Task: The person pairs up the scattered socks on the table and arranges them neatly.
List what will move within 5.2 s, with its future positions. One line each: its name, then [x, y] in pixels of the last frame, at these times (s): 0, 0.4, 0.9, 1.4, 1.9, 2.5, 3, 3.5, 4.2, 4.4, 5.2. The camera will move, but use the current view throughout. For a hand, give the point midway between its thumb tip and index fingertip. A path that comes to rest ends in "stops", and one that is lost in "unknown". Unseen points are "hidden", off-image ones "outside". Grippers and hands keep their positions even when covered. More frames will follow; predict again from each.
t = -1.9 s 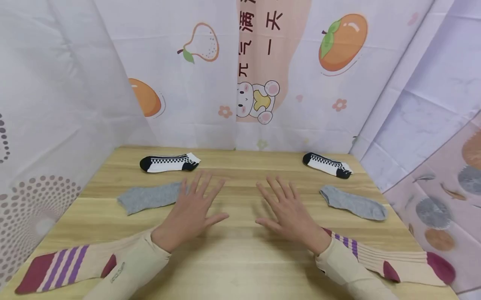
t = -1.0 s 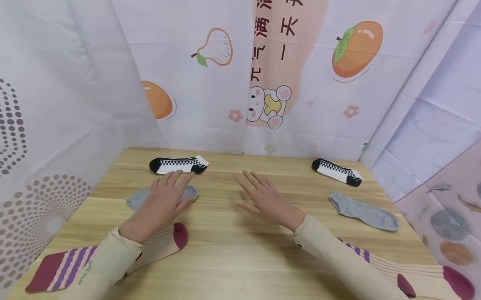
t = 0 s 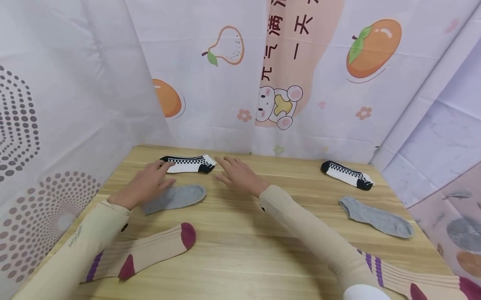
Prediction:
black and white checkered ankle sock: [187, 164] [187, 164] [185, 164] [185, 165] [187, 166] [196, 160] [208, 162] [223, 164] [241, 170] [246, 172] [264, 193]
left hand: [170, 172] [165, 168] [156, 161] [156, 163] [159, 167] [166, 164] [177, 165] [191, 167] [208, 173] [213, 176] [226, 194]
right hand: [212, 167] [207, 160] [205, 158] [205, 159] [209, 163] [221, 159] [233, 161] [248, 163] [267, 169] [273, 172] [294, 194]

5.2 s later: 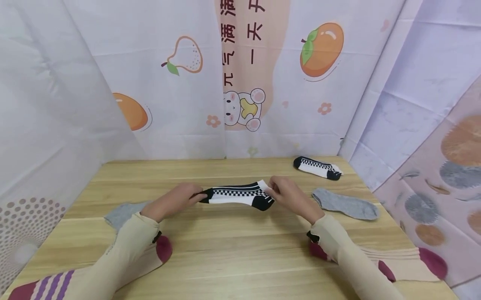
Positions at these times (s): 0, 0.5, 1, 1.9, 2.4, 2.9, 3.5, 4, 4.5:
black and white checkered ankle sock: [237, 195] [241, 207] [246, 218] [248, 241] [248, 248] stops
left hand: [199, 201] [203, 214] [209, 228] [212, 253] [213, 260] [219, 244] [237, 208] [256, 187] [273, 171]
right hand: [266, 193] [272, 205] [277, 216] [275, 233] [277, 240] [276, 241] [297, 213] [324, 191] [337, 181]

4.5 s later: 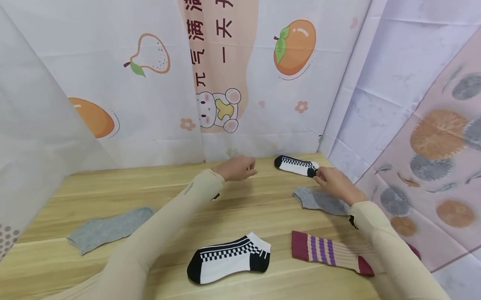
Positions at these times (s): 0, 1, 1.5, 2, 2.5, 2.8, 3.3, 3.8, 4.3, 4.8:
black and white checkered ankle sock: [296, 166] [296, 166] [299, 170] [300, 168] [295, 166] [290, 167] [283, 169] [271, 175] [261, 186] [248, 197]
left hand: [252, 173] [277, 160] [279, 164] [276, 166] [271, 165] [266, 165] [256, 168] [244, 175] [232, 185] [218, 200]
right hand: [316, 179] [319, 164] [317, 171] [322, 170] [318, 168] [314, 168] [306, 168] [298, 171] [288, 182] [274, 192]

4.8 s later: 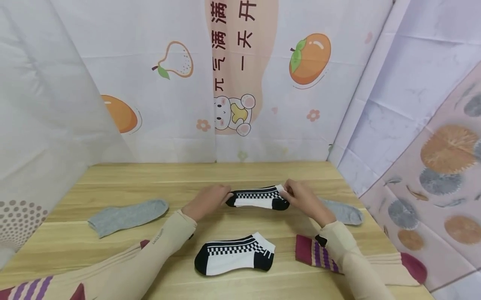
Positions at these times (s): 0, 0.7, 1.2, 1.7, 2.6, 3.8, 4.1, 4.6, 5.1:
black and white checkered ankle sock: [256, 197] [241, 222] [235, 241] [235, 252] [234, 252] [235, 213] [234, 203] [234, 190] [233, 180]
left hand: [227, 198] [208, 223] [202, 241] [205, 255] [224, 279] [224, 228] [225, 214] [224, 200] [223, 187]
right hand: [282, 195] [269, 218] [263, 235] [261, 240] [239, 270] [239, 224] [237, 212] [234, 198] [234, 186]

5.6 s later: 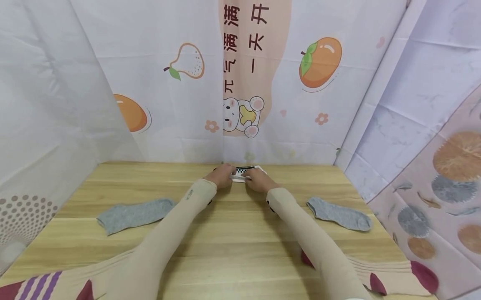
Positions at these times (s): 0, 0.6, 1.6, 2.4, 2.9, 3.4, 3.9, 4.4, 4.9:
gray ankle sock: [135, 215] [135, 215] [135, 215] [135, 215] [128, 221] [137, 224] [142, 222] [157, 211] [175, 211]
left hand: [230, 178] [232, 175] [187, 190] [132, 195] unknown
right hand: [242, 179] [239, 177] [200, 191] [167, 198] [165, 218] [172, 219] [177, 217] [192, 206] [210, 206]

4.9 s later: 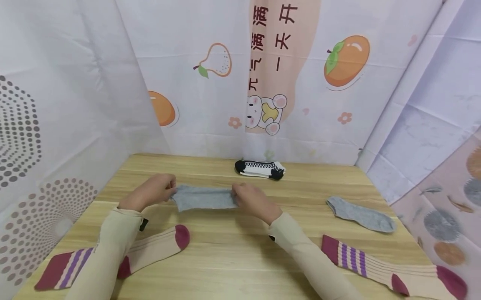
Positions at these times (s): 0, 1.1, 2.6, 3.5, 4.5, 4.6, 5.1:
gray ankle sock: [204, 198] [248, 227] [272, 248] stops
left hand: [170, 193] [211, 222] [227, 235] [273, 214] [322, 198] [327, 198] [333, 198]
right hand: [233, 197] [278, 224] [294, 237] [330, 209] [370, 203] [373, 204] [385, 211]

